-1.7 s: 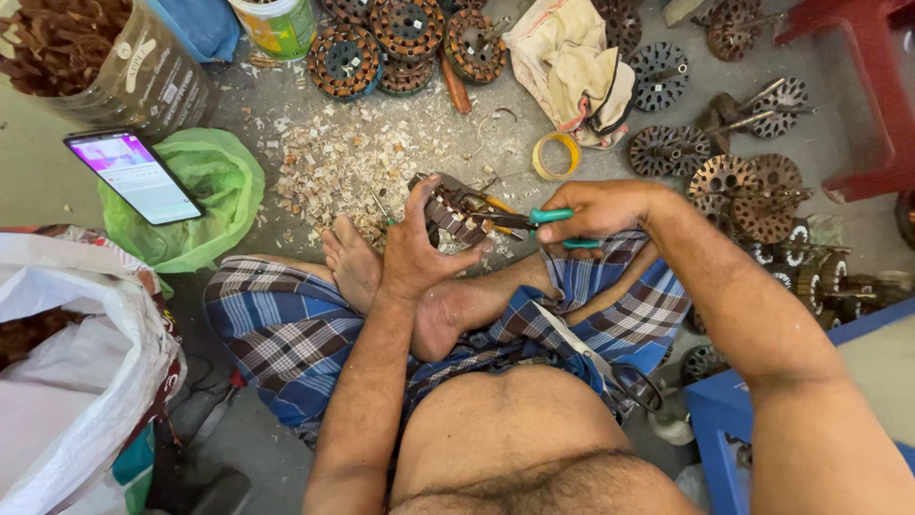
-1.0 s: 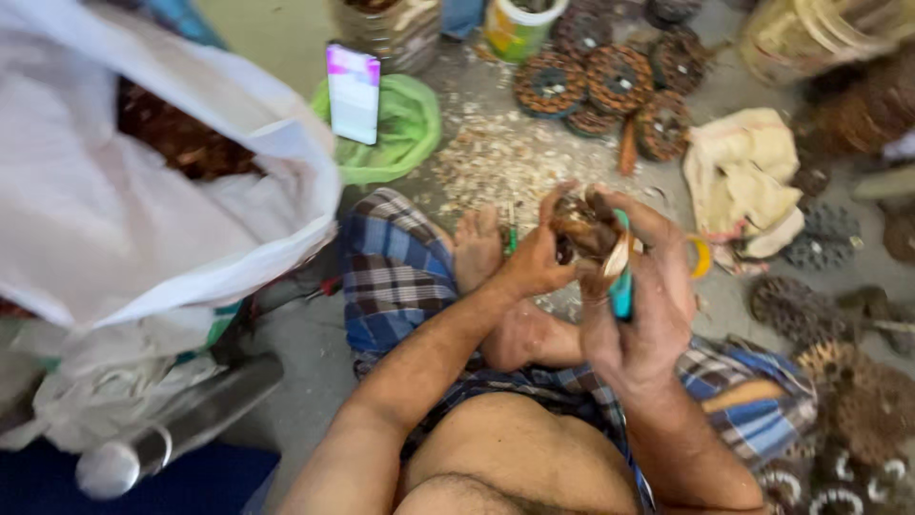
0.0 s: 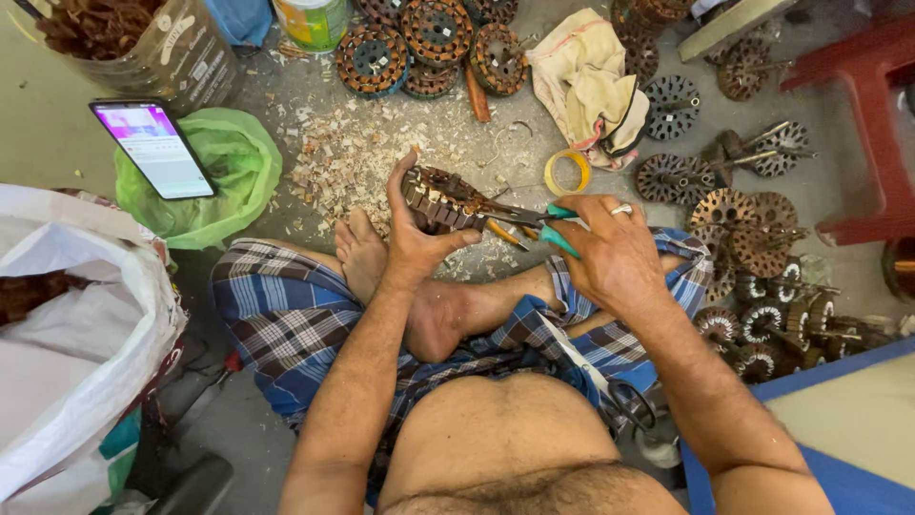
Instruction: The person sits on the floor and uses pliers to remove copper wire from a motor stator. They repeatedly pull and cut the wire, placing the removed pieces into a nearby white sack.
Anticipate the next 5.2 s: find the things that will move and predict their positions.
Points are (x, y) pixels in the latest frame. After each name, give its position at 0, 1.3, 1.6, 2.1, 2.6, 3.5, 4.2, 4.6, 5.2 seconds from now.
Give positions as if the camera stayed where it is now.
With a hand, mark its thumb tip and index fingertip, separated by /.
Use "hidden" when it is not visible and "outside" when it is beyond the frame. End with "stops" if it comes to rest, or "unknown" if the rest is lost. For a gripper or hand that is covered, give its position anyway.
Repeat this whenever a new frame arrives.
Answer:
round motor stator with shaft: (443, 202) (472, 217) (472, 217) (440, 207) (409, 197) (445, 204) (451, 208) (428, 197) (444, 190)
teal-handled pliers: (540, 222) (545, 240) (560, 233) (388, 234) (415, 205) (529, 234) (520, 246) (531, 185) (247, 233)
copper wire piece: hidden (495, 214) (508, 223) (340, 228) hidden hidden hidden hidden hidden
copper wire piece: hidden hidden hidden hidden hidden hidden (485, 213) (517, 141) (62, 366)
left hand: (478, 241)/(410, 155) (500, 255)/(442, 176) (498, 253)/(443, 171) (451, 213)/(375, 159) (451, 226)/(380, 164) (487, 235)/(411, 163) (481, 236)/(419, 164) (435, 212)/(387, 159) (460, 221)/(387, 160)
right hand: (557, 247)/(555, 227) (546, 260)/(561, 279) (571, 246)/(575, 261) (363, 252)/(364, 228) (427, 237)/(418, 210) (534, 260)/(543, 242) (541, 246)/(531, 272) (526, 223)/(508, 217) (301, 260)/(257, 237)

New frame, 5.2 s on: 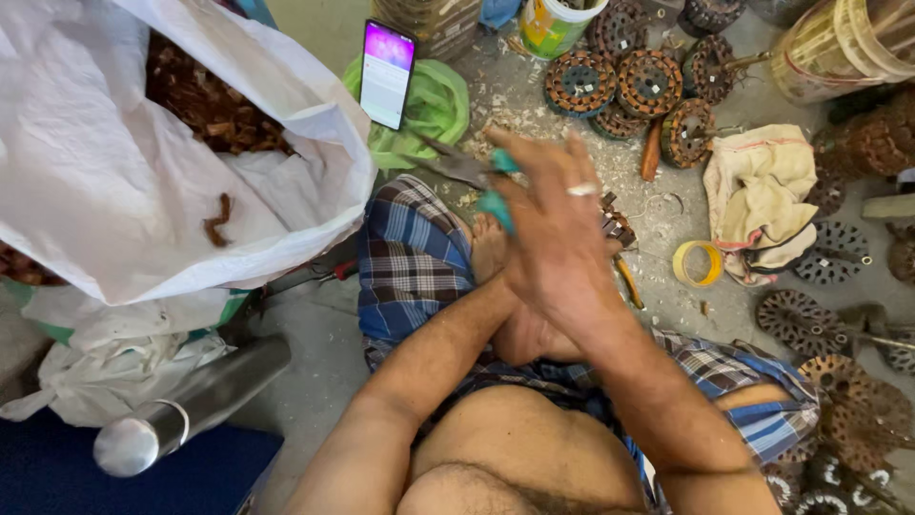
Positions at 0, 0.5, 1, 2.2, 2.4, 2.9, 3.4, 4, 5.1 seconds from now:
round motor stator with shaft: (615, 225) (608, 227) (610, 230) (619, 239) (618, 236) (589, 222) (597, 224) (606, 226) (610, 222)
teal-handled pliers: (485, 177) (744, 290) (747, 295) (725, 311) (706, 301) (809, 269) (576, 173) (747, 277) (823, 246)
copper wire piece: hidden hidden hidden (648, 259) (656, 259) (683, 231) hidden hidden hidden
left hand: (616, 258)/(575, 175) (627, 266)/(593, 175) (632, 279)/(595, 184) (637, 289)/(602, 191) (640, 272)/(604, 182) (613, 248)/(582, 175) (613, 247)/(577, 171) (625, 264)/(591, 182) (613, 232)/(592, 177)
right hand: (508, 220)/(493, 184) (698, 323)/(704, 303) (690, 327)/(698, 309) (687, 307)/(668, 338) (686, 311)/(658, 336) (651, 279)/(644, 252) (545, 221)/(547, 183) (711, 321)/(703, 289) (712, 276)/(696, 270)

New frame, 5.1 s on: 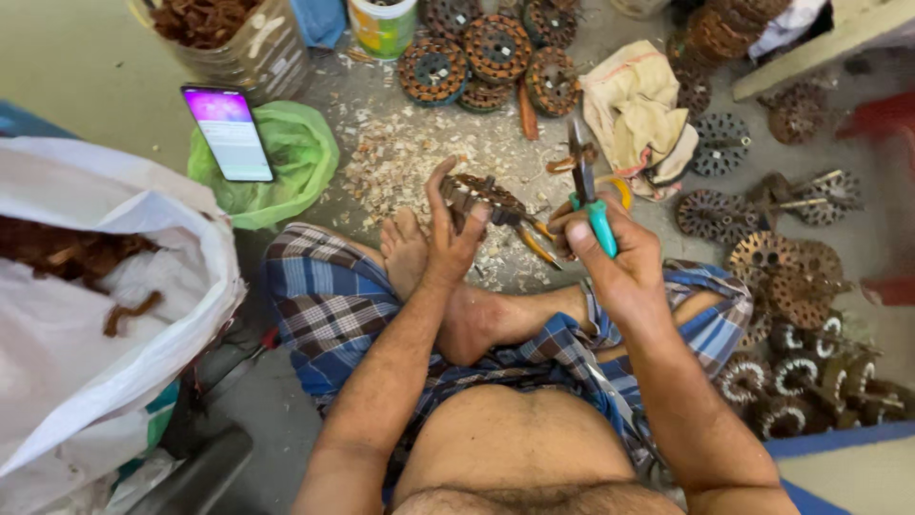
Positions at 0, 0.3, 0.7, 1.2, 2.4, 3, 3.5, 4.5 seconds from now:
round motor stator with shaft: (482, 200) (495, 205) (500, 198) (506, 191) (494, 204) (496, 205) (503, 216) (477, 192)
teal-handled pliers: (588, 197) (151, 338) (271, 217) (568, 155) (573, 212) stops
yellow-handled pincers: (533, 237) (533, 237) (533, 237) (533, 237) (531, 241) (555, 249) (549, 260) (510, 232)
copper wire piece: (569, 162) (261, 280) hidden hidden hidden hidden hidden hidden
left hand: (485, 210)/(452, 162) (470, 218)/(476, 181) (449, 187)/(452, 169) (476, 187)/(482, 180) (454, 182)/(479, 184) (463, 188)/(482, 179) (485, 202)/(498, 191) (445, 177)/(455, 172)
right hand: (568, 228)/(557, 226) (321, 278)/(281, 248) (364, 213)/(352, 187) (542, 188)/(548, 179) (538, 259)/(538, 232) (574, 273)/(548, 260) (576, 273)/(536, 265) (503, 243)/(519, 254)

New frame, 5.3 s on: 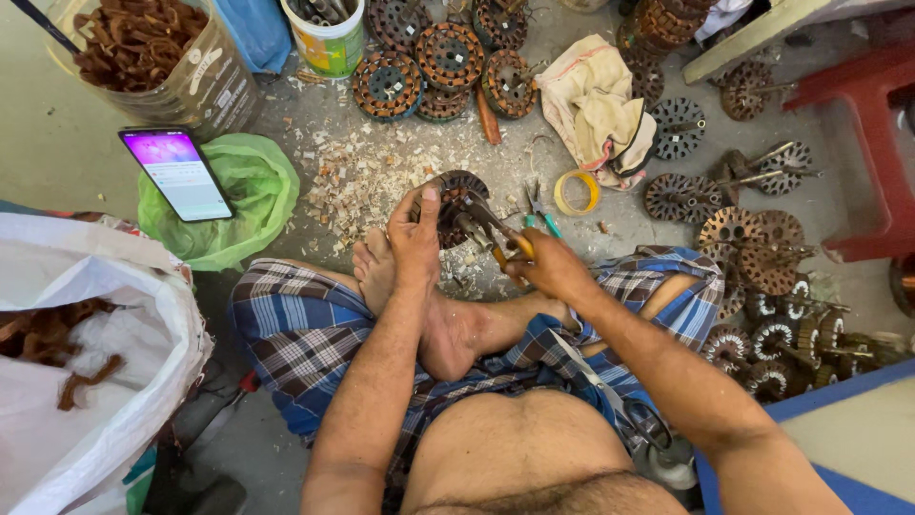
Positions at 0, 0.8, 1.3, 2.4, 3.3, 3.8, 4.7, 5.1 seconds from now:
yellow-handled pincers: (497, 237) (514, 249) (517, 253) (510, 256) (500, 250) (506, 249) (523, 251) (511, 262)
left hand: (429, 193)/(438, 187) (458, 205)/(457, 191) (470, 213)/(461, 187) (441, 205)/(439, 193) (439, 198)/(443, 191) (435, 194)/(440, 189) (467, 205)/(463, 196) (442, 208)/(446, 192)
right hand: (508, 271)/(517, 252) (523, 267)/(503, 255) (525, 262)/(531, 291) (532, 278)/(500, 256) (493, 275)/(509, 279) (514, 270)/(499, 274) (530, 267)/(532, 264) (501, 285)/(513, 302)

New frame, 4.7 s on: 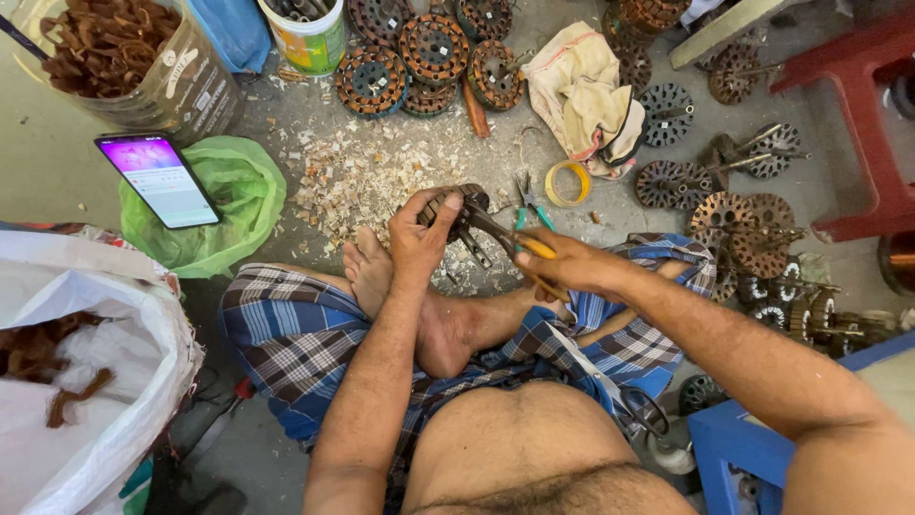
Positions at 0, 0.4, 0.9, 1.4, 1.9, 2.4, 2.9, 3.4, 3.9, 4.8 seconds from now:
yellow-handled pincers: (515, 243) (503, 254) (501, 253) (515, 252) (492, 235) (503, 248) (512, 250) (514, 252) (495, 235) (518, 249)
left hand: (456, 198)/(452, 189) (431, 202)/(435, 186) (415, 198)/(415, 184) (436, 205)/(434, 191) (423, 196)/(420, 182) (428, 194)/(431, 185) (440, 201)/(439, 189) (447, 204)/(449, 195) (427, 188)/(433, 184) (457, 198)/(453, 193)
right hand: (522, 259)/(523, 256) (493, 278)/(506, 295) (516, 272)/(489, 264) (529, 257)/(509, 253) (484, 259)/(502, 266) (512, 266)/(491, 257) (529, 260)/(499, 255) (523, 259)/(508, 258) (489, 258)/(506, 262) (523, 259)/(512, 248)

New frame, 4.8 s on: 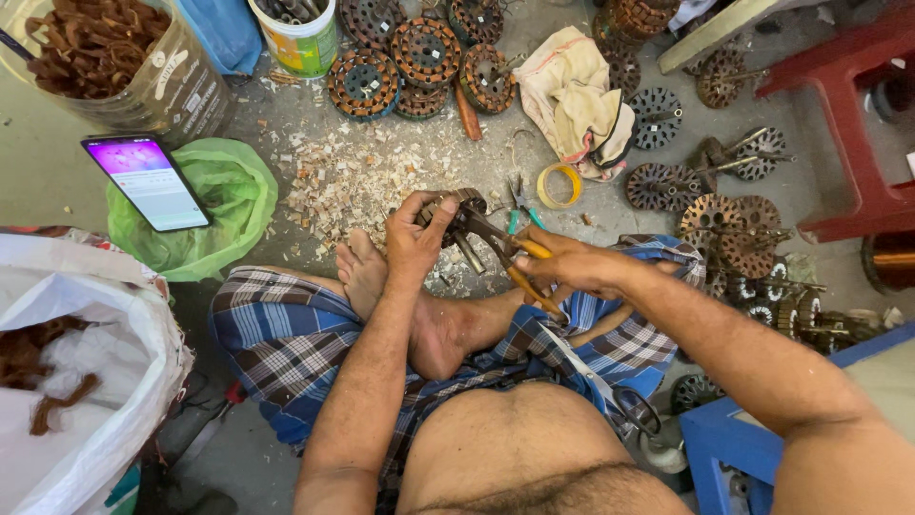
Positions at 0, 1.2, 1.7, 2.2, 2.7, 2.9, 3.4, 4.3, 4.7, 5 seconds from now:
round motor stator with shaft: (450, 215) (441, 211) (440, 212) (429, 205) (439, 211) (443, 213) (446, 214) (443, 207) (446, 209) (439, 201)
yellow-handled pincers: (512, 252) (496, 254) (506, 254) (479, 235) (492, 249) (500, 250) (505, 254) (499, 245) (510, 246) (503, 238)
left hand: (451, 202)/(447, 197) (415, 203)/(419, 193) (423, 204)/(424, 191) (394, 191)/(404, 186) (424, 199)/(427, 190) (432, 204)/(433, 193) (444, 206)/(442, 189) (423, 201)/(427, 189) (443, 204)/(440, 190) (442, 211)/(439, 183)
right hand: (517, 262)/(506, 251) (512, 264)/(485, 263) (510, 260)/(514, 294) (481, 252)/(484, 254) (506, 265)/(486, 251) (512, 262)/(487, 253) (507, 261)/(514, 288) (510, 257)/(489, 259) (515, 259)/(515, 265) (509, 256)/(514, 284)

